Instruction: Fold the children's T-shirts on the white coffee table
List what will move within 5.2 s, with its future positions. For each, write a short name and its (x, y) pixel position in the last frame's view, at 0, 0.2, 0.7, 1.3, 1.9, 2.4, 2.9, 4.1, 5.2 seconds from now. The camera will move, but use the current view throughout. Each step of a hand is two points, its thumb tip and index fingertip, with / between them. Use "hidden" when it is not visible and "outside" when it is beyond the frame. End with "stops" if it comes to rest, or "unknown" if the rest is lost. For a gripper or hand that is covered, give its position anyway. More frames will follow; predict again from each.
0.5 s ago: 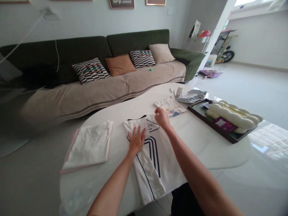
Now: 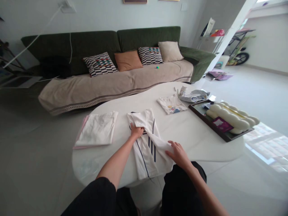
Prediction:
left hand: (143, 129)/(145, 126) (137, 121)/(140, 122) (138, 124)/(133, 117) (137, 125)/(136, 120) (139, 137)/(135, 129) (136, 139)/(135, 129) (137, 139)/(135, 129) (148, 182)/(154, 171) (140, 135)/(140, 133)
right hand: (168, 152)/(168, 145) (172, 151)/(170, 149) (167, 173)/(155, 161) (175, 175)/(165, 168) (147, 120)/(148, 114) (140, 118)/(143, 110) (140, 120)/(140, 113) (155, 161)/(152, 148) (162, 130)/(158, 127)

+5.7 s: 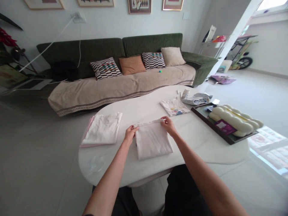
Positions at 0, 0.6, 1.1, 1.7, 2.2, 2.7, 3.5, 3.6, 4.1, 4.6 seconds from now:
white number 7 jersey with navy trim: (153, 140) (151, 138) (152, 149) (153, 147) (156, 154) (153, 128) (158, 145) (158, 144) (164, 138) (174, 107)
left hand: (139, 128)/(138, 126) (150, 137)/(147, 128) (151, 148)/(146, 137) (147, 177)/(144, 160) (139, 179)/(148, 173) (129, 145)/(130, 142) (150, 157)/(150, 159) (149, 154)/(149, 155) (156, 134)/(158, 132) (171, 108)/(168, 107)
right hand: (163, 123)/(161, 120) (151, 134)/(151, 127) (153, 145)/(152, 135) (159, 171)/(156, 151) (162, 177)/(154, 163) (163, 132)/(157, 130) (177, 149)/(178, 148) (175, 148)/(176, 148) (180, 133)/(175, 131) (187, 107)/(186, 103)

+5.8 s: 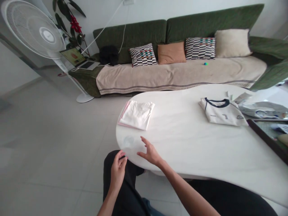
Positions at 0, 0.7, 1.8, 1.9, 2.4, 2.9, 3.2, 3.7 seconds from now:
white T-shirt with pink print: (137, 115) (137, 115) (138, 116) (138, 116) (139, 117) (144, 130) (138, 125) (137, 125)
pink T-shirt: (124, 112) (124, 112) (126, 104) (127, 104) (127, 104) (131, 120) (126, 116) (144, 134)
clear plastic cup: (130, 145) (132, 141) (149, 94) (148, 94) stops
left hand: (126, 158)/(123, 152) (124, 147)/(123, 142) (129, 115)/(123, 112) (129, 115)/(123, 112) (130, 117)/(125, 114) (127, 132)/(128, 133) (125, 128)/(123, 125) (136, 144)/(140, 137)
right hand: (140, 153)/(142, 136) (130, 148)/(133, 136) (147, 97)/(150, 93) (146, 97)/(149, 93) (152, 105)/(156, 102) (159, 141)/(161, 135) (147, 137)/(148, 131) (148, 117)/(148, 115)

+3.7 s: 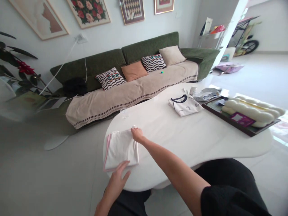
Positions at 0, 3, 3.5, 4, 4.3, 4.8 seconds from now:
white T-shirt with pink print: (122, 149) (186, 97) (180, 128) (176, 102) (173, 136) (176, 143)
left hand: (128, 170)/(129, 161) (108, 87)/(108, 82) (120, 89)/(119, 89) (130, 116)/(131, 111) (152, 170)/(157, 169) (154, 154)/(155, 152)

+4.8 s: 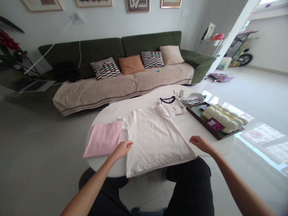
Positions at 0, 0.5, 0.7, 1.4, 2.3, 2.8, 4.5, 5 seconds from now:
white T-shirt with pink print: (155, 139) (155, 139) (155, 138) (157, 137) (157, 134) (154, 133) (153, 137) (161, 135)
left hand: (132, 147)/(134, 145) (139, 137)/(138, 129) (139, 136)/(138, 129) (139, 136)/(138, 129) (139, 137)/(137, 128) (138, 137)/(137, 129) (120, 119)/(120, 119) (137, 108)/(136, 110)
right hand: (190, 143)/(190, 144) (174, 112)/(173, 111) (169, 107)/(170, 106) (175, 105)/(176, 104) (134, 118)/(133, 114) (133, 112)/(132, 113) (139, 171)/(132, 167) (160, 156)/(159, 159)

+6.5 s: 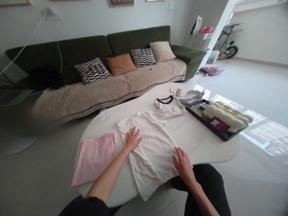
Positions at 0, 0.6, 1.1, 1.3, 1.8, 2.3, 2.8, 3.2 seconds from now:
white T-shirt with pink print: (151, 149) (154, 146) (144, 153) (144, 153) (146, 155) (144, 149) stops
left hand: (141, 138)/(139, 129) (165, 122)/(165, 121) (129, 130)/(130, 130) (131, 126)/(128, 123) (129, 127)/(128, 125) (130, 125)/(130, 124) (131, 124)/(131, 123) (130, 121)/(130, 120)
right hand: (173, 158)/(173, 151) (183, 162)/(185, 164) (174, 185)/(160, 173) (175, 186)/(159, 174) (158, 134)/(155, 136) (140, 113)/(142, 114) (144, 112)/(141, 112) (144, 111)/(142, 110)

